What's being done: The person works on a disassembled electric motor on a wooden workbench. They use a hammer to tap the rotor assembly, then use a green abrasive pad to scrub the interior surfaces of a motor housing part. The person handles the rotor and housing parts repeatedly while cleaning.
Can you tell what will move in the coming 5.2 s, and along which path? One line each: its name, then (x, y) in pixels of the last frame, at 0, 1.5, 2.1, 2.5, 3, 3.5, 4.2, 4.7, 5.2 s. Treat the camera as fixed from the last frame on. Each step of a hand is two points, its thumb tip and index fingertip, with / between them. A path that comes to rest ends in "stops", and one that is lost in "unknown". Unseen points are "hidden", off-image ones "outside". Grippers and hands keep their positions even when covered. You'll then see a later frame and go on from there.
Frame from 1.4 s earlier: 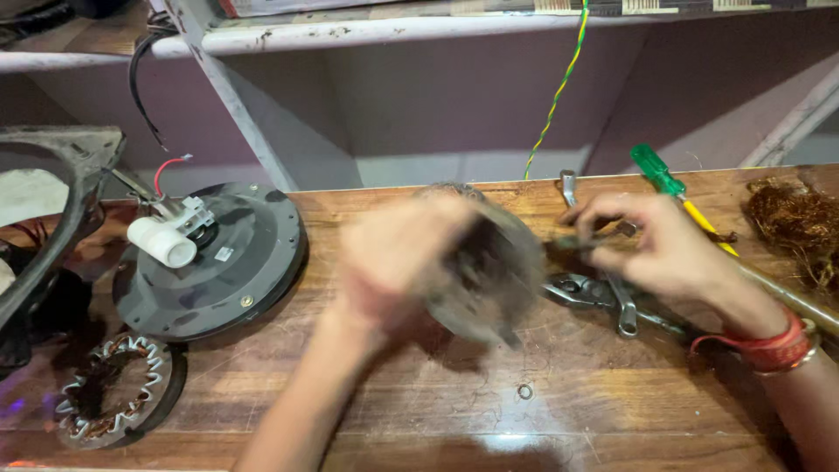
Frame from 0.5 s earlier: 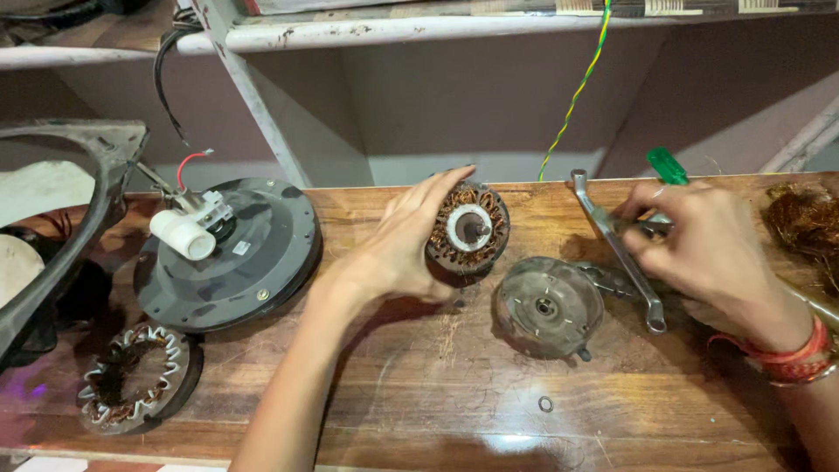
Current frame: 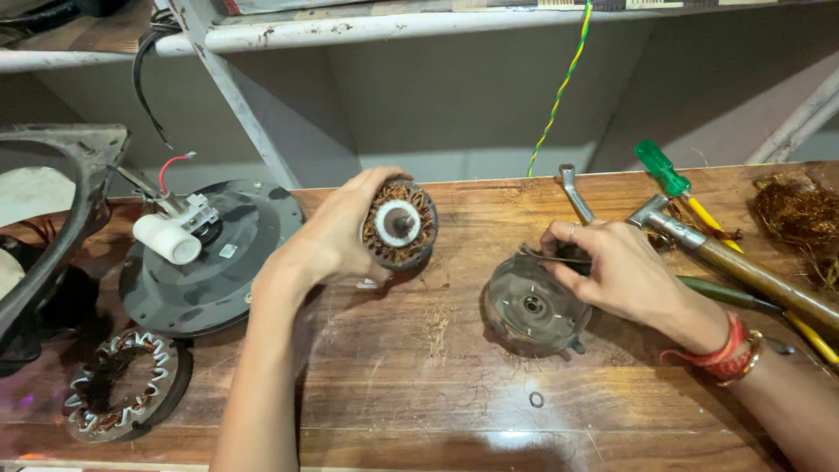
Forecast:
round grey metal motor housing cover: (534, 305) (490, 230) (495, 233) (499, 235) stops
copper-wound rotor assembly with white ring: (399, 226) (379, 233) stops
green abrasive pad: (561, 254) (520, 251) (510, 241) (499, 244) (492, 270) (503, 242) (498, 257) (510, 229) (493, 268)
left hand: (390, 283)/(407, 179) (494, 283)/(480, 175) (492, 291)/(501, 187) (496, 285)/(506, 187) (497, 289)/(505, 188) (492, 287)/(504, 186) (497, 288)/(506, 185) (493, 288)/(501, 185) (502, 289)/(508, 188)
right hand: (554, 268)/(549, 245) (556, 263)/(526, 241) (530, 274)/(503, 239) (523, 275)/(508, 247) (517, 281)/(490, 256) (530, 270)/(512, 246) (529, 278)/(507, 259) (542, 266)/(524, 247) (530, 284)/(507, 267)

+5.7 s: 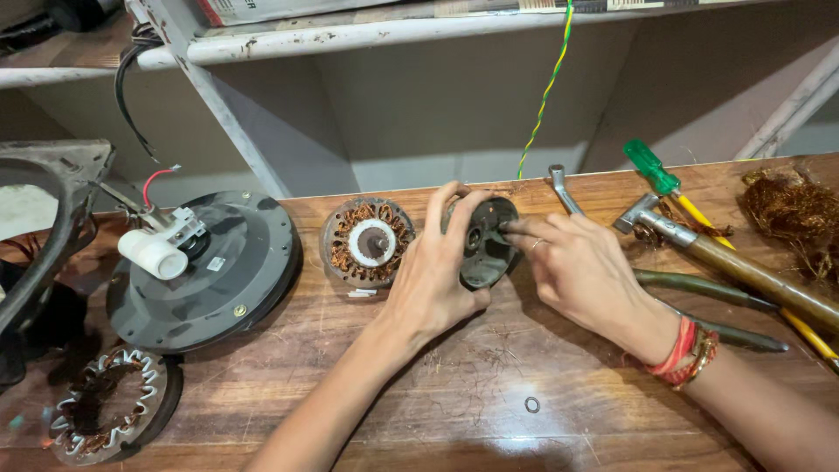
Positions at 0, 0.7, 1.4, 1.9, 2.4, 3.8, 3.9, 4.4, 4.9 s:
green abrasive pad: (499, 237) (498, 242) (495, 257) (491, 256) hidden (491, 260) (485, 272) (494, 242) (488, 269)
right hand: (538, 269)/(515, 245) (532, 282)/(513, 262) (526, 278)/(504, 261) (536, 284)/(511, 257) (502, 300)/(486, 283) (524, 277)/(499, 257) (512, 288)/(484, 273) (533, 277)/(511, 254) (516, 287)/(491, 271)

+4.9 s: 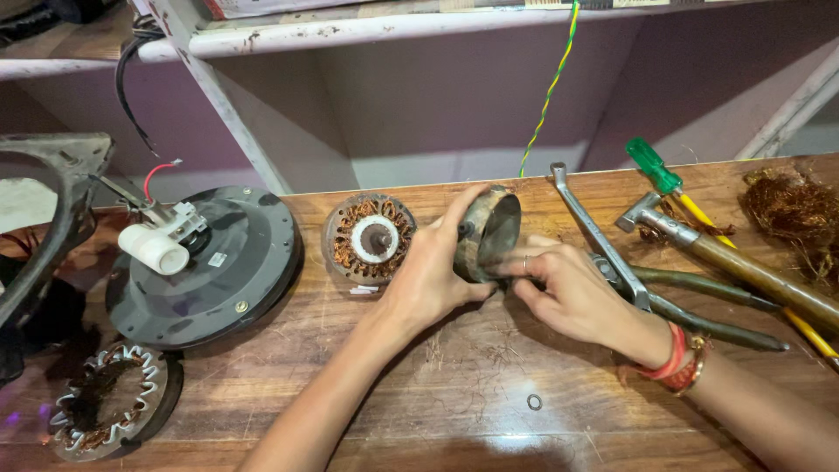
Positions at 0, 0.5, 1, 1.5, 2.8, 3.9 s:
green abrasive pad: (492, 264) (490, 255) (498, 240) (490, 264) (496, 240) (496, 240)
right hand: (519, 282)/(494, 266) (525, 277)/(501, 257) (532, 271)/(514, 249) (517, 281)/(493, 265) (532, 272)/(514, 251) (534, 268)/(510, 244)

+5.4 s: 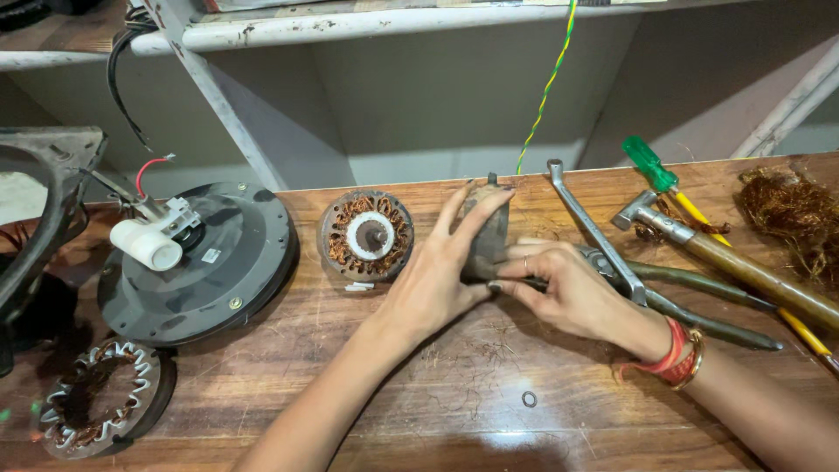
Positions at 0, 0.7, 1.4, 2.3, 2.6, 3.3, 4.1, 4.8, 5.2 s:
green abrasive pad: hidden (489, 256) (484, 267) (489, 253) (487, 264) stops
right hand: (506, 290)/(493, 276) (525, 277)/(505, 261) (513, 281)/(488, 268) (526, 276)/(506, 261) (522, 276)/(496, 264) (513, 282)/(484, 272) (521, 276)/(494, 268) (514, 280)/(489, 272) (513, 280)/(488, 270)

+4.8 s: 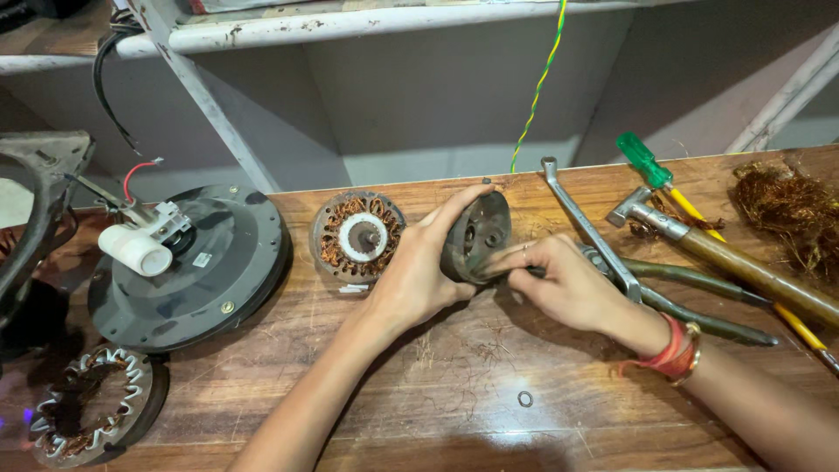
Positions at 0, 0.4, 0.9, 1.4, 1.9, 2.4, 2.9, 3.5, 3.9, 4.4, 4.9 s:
green abrasive pad: (476, 269) (476, 269) (486, 257) (478, 270) (470, 270) (481, 262) (483, 252) (483, 258) (484, 261) (487, 261) (489, 256)
left hand: (477, 295)/(489, 183) (479, 294)/(489, 182) (476, 296)/(488, 183) (480, 296)/(490, 182) (477, 296)/(489, 184) (478, 293)/(488, 181) (479, 290)/(487, 177) (481, 293)/(470, 180) (478, 300)/(484, 185) stops
right hand: (507, 280)/(483, 273) (507, 281)/(482, 271) (521, 275)/(501, 260) (513, 285)/(489, 271) (510, 283)/(478, 273) (517, 279)/(494, 266) (522, 279)/(502, 260) (514, 281)/(491, 265) (515, 281)/(493, 266) (517, 282)/(500, 267) (517, 279)/(500, 262)

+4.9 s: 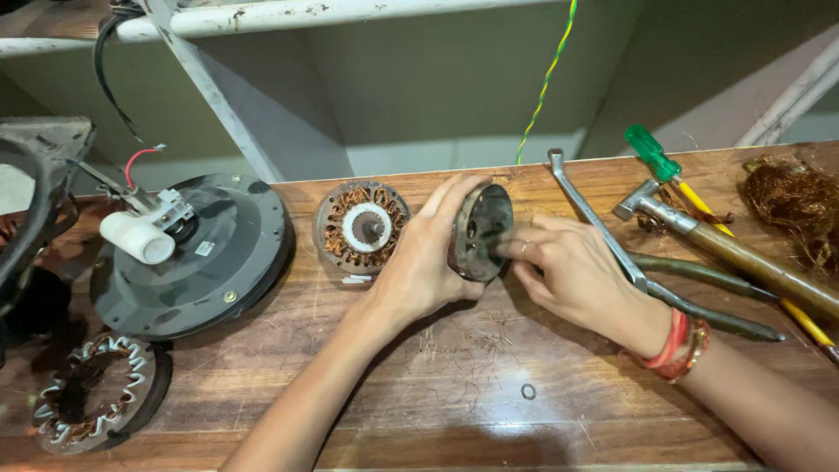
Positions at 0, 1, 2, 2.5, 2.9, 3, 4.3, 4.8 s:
right hand: (519, 272)/(501, 254) (523, 269)/(506, 251) (523, 273)/(510, 256) (514, 276)/(498, 261) (521, 266)/(506, 254) (518, 271)/(503, 259) (529, 268)/(503, 251) (534, 261)/(510, 246)

